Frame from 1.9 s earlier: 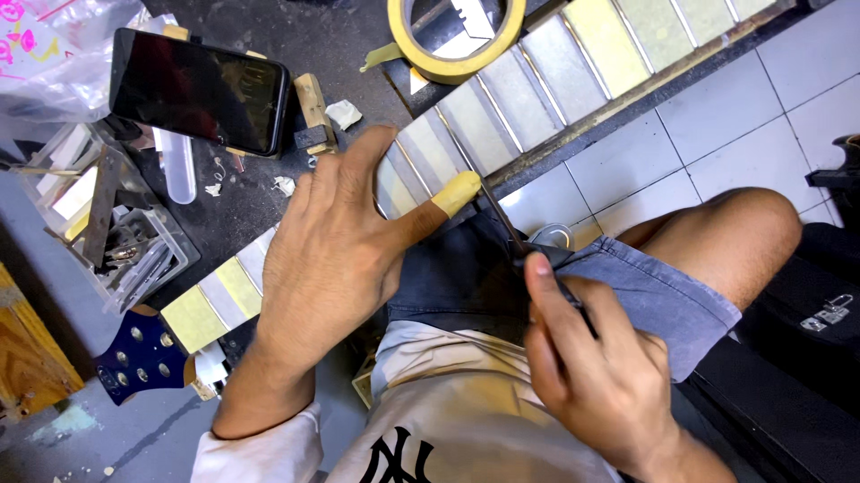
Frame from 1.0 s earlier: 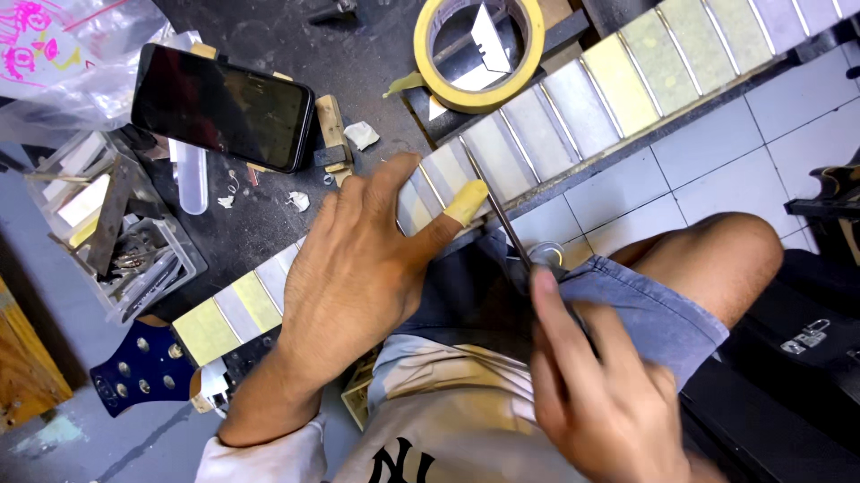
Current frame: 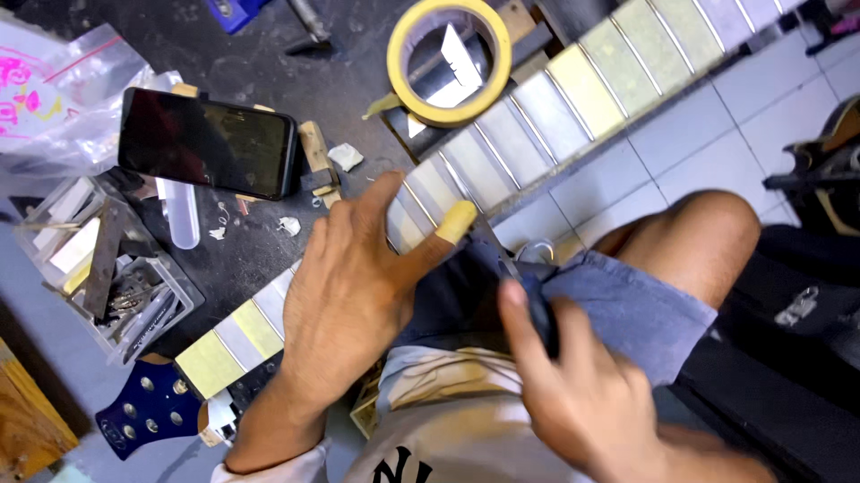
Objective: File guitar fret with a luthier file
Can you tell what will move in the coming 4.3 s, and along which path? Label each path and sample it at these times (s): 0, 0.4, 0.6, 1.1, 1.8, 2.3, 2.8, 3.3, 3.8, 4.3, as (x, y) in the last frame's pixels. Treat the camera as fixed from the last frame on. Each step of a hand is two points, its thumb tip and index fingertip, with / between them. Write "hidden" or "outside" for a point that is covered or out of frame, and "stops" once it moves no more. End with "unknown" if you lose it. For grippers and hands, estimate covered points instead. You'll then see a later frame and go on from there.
fret file with black and blue handle: (505, 260) (504, 265) (532, 304) (505, 260) (523, 279) (481, 221) (478, 205) (526, 257) (495, 227) (535, 234)
left hand: (389, 269)/(456, 217) (415, 257)/(452, 238) (405, 245)/(467, 216) (403, 249)/(467, 217) (402, 251)/(459, 223) (402, 257)/(448, 216) (410, 253)/(448, 229) (425, 244)/(452, 233) (401, 256)/(466, 214) (429, 245)/(450, 247)
right hand: (555, 354)/(513, 289) (538, 340)/(512, 291) (564, 361)/(538, 320) (537, 333)/(523, 280) (563, 366)/(537, 301) (536, 327)/(502, 248) (517, 286)/(496, 220) (579, 308)/(564, 265) (539, 294)/(530, 240) (565, 299)/(557, 237)

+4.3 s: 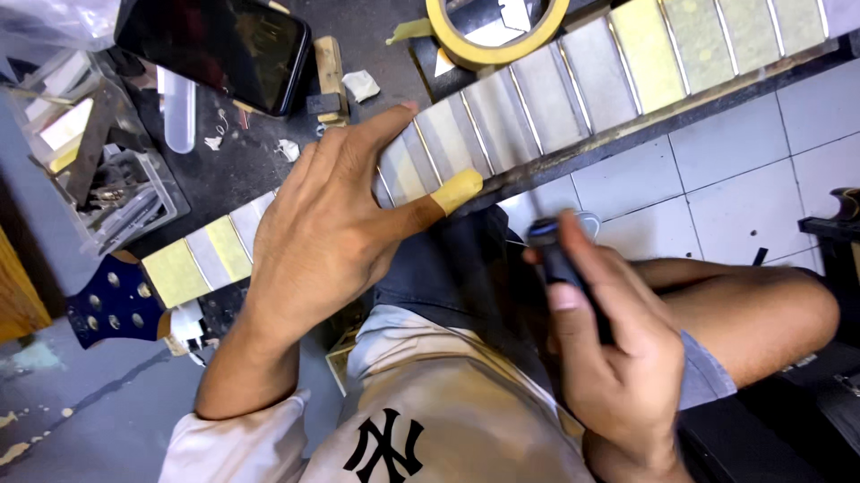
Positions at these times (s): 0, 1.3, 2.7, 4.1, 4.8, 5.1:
fret file with black and blue handle: (540, 217) (490, 180) (491, 188) (526, 279) (508, 201) (542, 278)
left hand: (423, 204)/(445, 212) (392, 207)/(463, 188) (404, 201)/(452, 175) (406, 208)/(462, 190) (413, 203)/(462, 192) (418, 203)/(463, 177)
right hand: (555, 294)/(564, 226) (521, 274)/(515, 216) (521, 279)/(522, 208) (545, 348)/(549, 297) (533, 284)/(541, 219) (556, 342)/(569, 284)

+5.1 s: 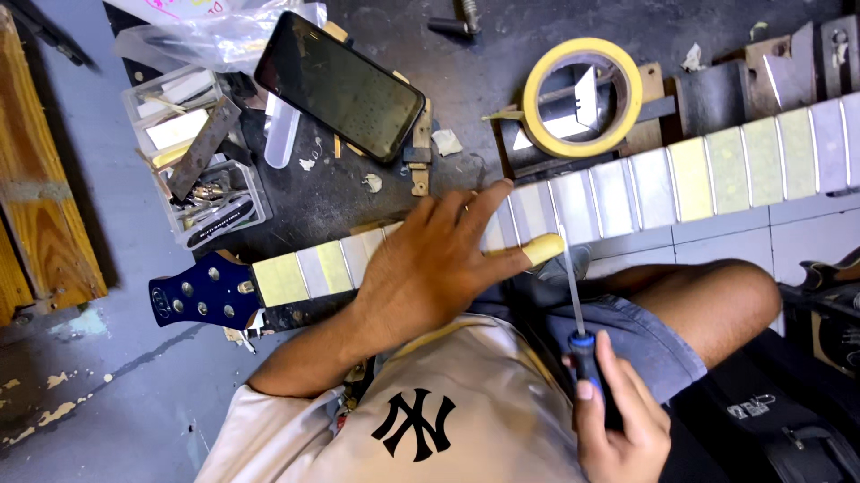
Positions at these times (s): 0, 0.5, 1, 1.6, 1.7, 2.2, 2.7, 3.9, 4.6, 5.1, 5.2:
fret file with black and blue handle: (579, 323) (571, 268) (573, 257) (573, 257) (574, 257) (572, 257) (572, 257) (565, 263) stops
left hand: (496, 254)/(538, 242) (484, 267)/(447, 230) (453, 228)/(403, 202) (446, 217)/(402, 199) (445, 216)/(403, 198) (443, 213)/(400, 201) (383, 209)/(336, 203) (291, 124)/(359, 44) (302, 135)/(365, 35) (302, 131)/(371, 32) (303, 131)/(372, 30)
right hand: (584, 376)/(601, 332) (583, 329)/(596, 280) (585, 317)/(599, 269) (586, 315)/(601, 270) (585, 316)/(600, 268) (582, 317)/(599, 267) (581, 319)/(597, 267) (579, 323)/(591, 275) stops

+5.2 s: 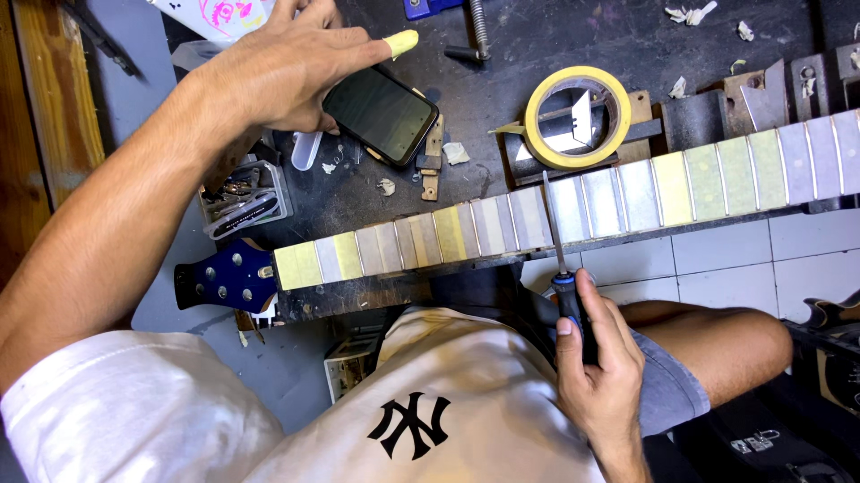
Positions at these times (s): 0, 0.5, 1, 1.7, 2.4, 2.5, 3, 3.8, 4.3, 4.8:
fret file with black and blue handle: (562, 266) (563, 269) (580, 278) (560, 323) (560, 289) (565, 310) (564, 316) (556, 267) (573, 266) (561, 295)
left hand: (328, 134)/(396, 48) (329, 137)/(393, 51) (435, 234)/(447, 182) (483, 250)/(516, 248) (468, 248)/(525, 244) (466, 247)/(523, 245) (475, 248)/(518, 248) (489, 242)/(512, 241) (483, 254)/(514, 248) (468, 243)/(538, 237)
right hand: (571, 321)/(584, 277) (572, 324)/(585, 278) (584, 338)/(601, 289) (570, 376)/(579, 329) (568, 341)/(579, 293) (575, 362)/(577, 316) (578, 365)/(586, 319) (563, 326)/(577, 277) (575, 317)/(589, 270) (569, 354)/(579, 316)

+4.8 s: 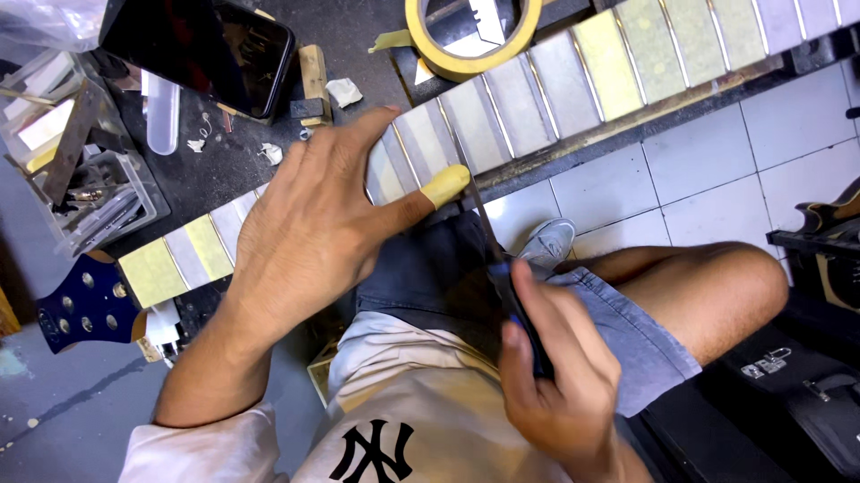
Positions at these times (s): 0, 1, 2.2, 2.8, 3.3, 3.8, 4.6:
fret file with black and blue handle: (494, 250) (492, 234) (507, 275) (507, 280) (493, 254) (511, 289) (489, 260)
left hand: (370, 207)/(452, 179) (365, 218)/(447, 183) (368, 205)/(448, 170) (367, 204)/(445, 180) (368, 211)/(445, 172) (376, 206)/(441, 186) (388, 208)/(427, 200)
right hand: (518, 323)/(522, 272) (521, 308)/(524, 244) (533, 333)/(529, 278) (527, 327)/(525, 281) (518, 310)/(511, 260) (538, 344)/(537, 287) (505, 322)/(509, 281)

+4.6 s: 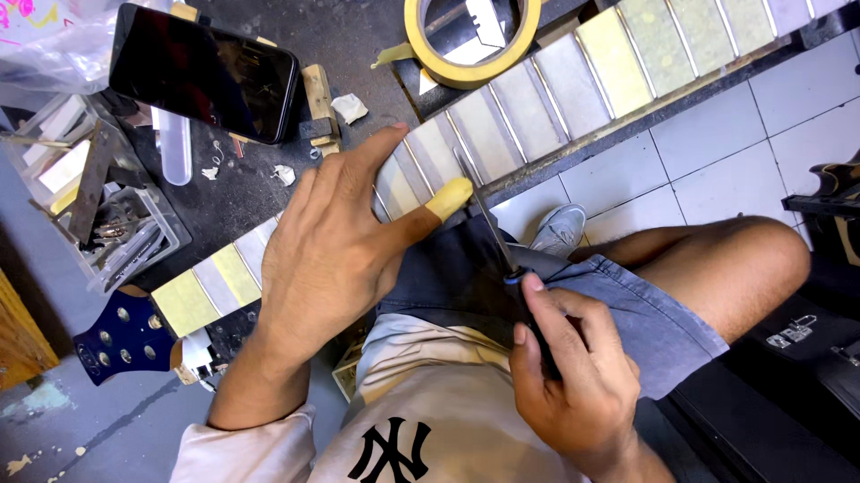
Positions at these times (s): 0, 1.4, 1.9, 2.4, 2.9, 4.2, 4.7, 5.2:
fret file with black and blue handle: (509, 263) (525, 286) (510, 259) (512, 258) (519, 262) (505, 232) (497, 215) (517, 264)
left hand: (406, 221)/(444, 210) (379, 233)/(450, 198) (383, 223)/(449, 189) (386, 229)/(456, 195) (391, 219)/(462, 188) (398, 210)/(458, 189) (398, 221)/(460, 182) (388, 224)/(465, 180)
right hand: (530, 322)/(531, 283) (539, 332)/(531, 295) (526, 320)/(531, 272) (535, 323)/(535, 279) (542, 319)/(541, 277) (523, 304)/(530, 251) (516, 283)/(520, 227) (534, 317)/(534, 263)

